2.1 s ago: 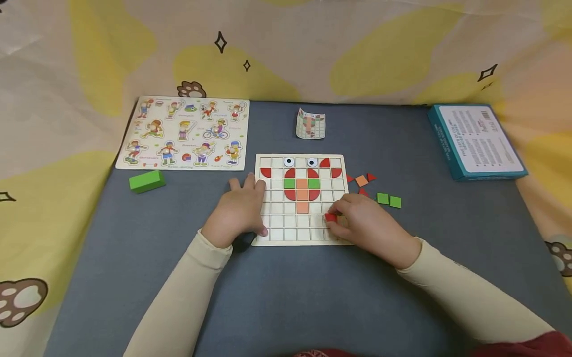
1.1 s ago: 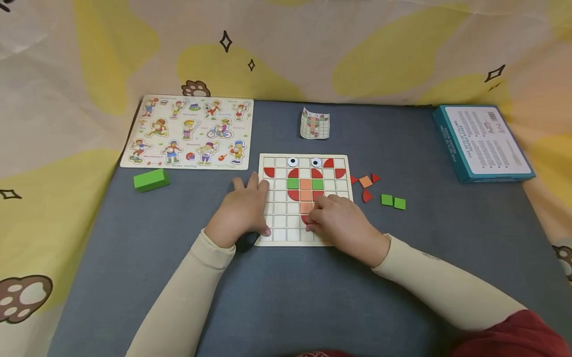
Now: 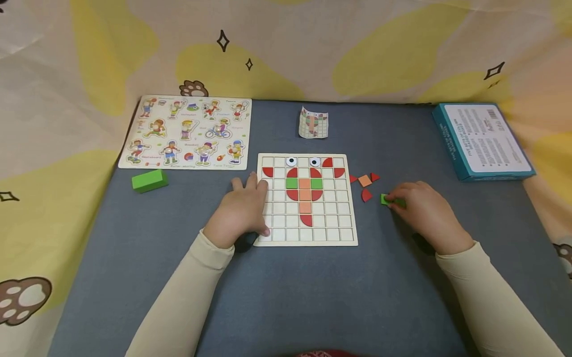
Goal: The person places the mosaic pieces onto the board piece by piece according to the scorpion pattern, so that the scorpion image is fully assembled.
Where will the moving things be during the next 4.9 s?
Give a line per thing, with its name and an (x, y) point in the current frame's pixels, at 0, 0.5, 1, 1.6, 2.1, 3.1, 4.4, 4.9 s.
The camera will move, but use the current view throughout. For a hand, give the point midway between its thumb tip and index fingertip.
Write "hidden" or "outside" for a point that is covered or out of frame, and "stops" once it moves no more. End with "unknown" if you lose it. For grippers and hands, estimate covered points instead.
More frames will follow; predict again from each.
green square tile: (385, 199) (385, 198) (329, 172) stops
green square tile: (399, 202) (399, 202) (399, 202) (399, 202) (399, 202) (397, 200) (276, 171) (279, 172)
right hand: (386, 205) (383, 202) (332, 177) (330, 179) (364, 171) (398, 208) (279, 174) (286, 169)

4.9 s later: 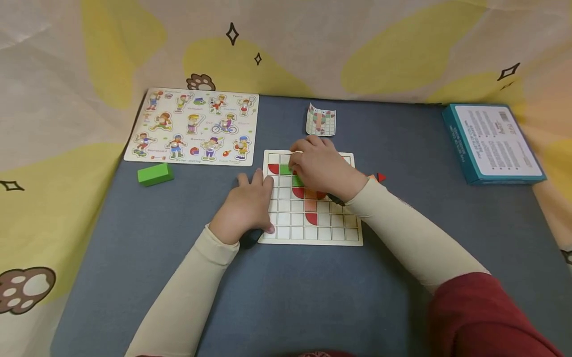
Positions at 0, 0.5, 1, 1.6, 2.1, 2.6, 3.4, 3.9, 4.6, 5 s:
red quarter-circle tile: (372, 195) (372, 195) (370, 194) (368, 199) (366, 200) (355, 179) (284, 159) stops
right hand: (292, 167) (367, 186) (372, 204) (367, 202) (366, 207) (349, 188) (284, 159) (285, 166) (282, 165) (283, 159)

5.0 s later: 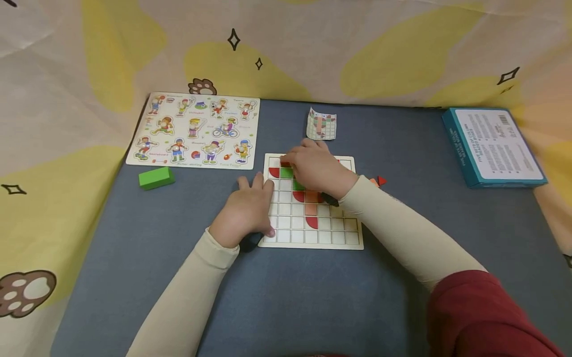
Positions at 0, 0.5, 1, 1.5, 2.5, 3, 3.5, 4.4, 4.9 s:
small red triangle tile: (381, 181) (382, 184) (382, 186) (337, 225) (323, 234) stops
right hand: (284, 163) (369, 166) (382, 192) (337, 229) (323, 241) (323, 240) (325, 238) (336, 215) (359, 188)

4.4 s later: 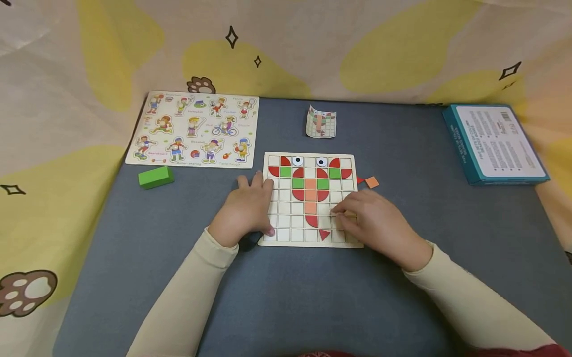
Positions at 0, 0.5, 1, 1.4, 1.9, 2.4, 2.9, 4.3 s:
small red triangle tile: (360, 180) (360, 181) (361, 182) (333, 204) (322, 223) stops
right hand: (336, 214) (359, 186) (359, 187) (333, 208) (320, 227) (320, 227) (336, 209) unknown

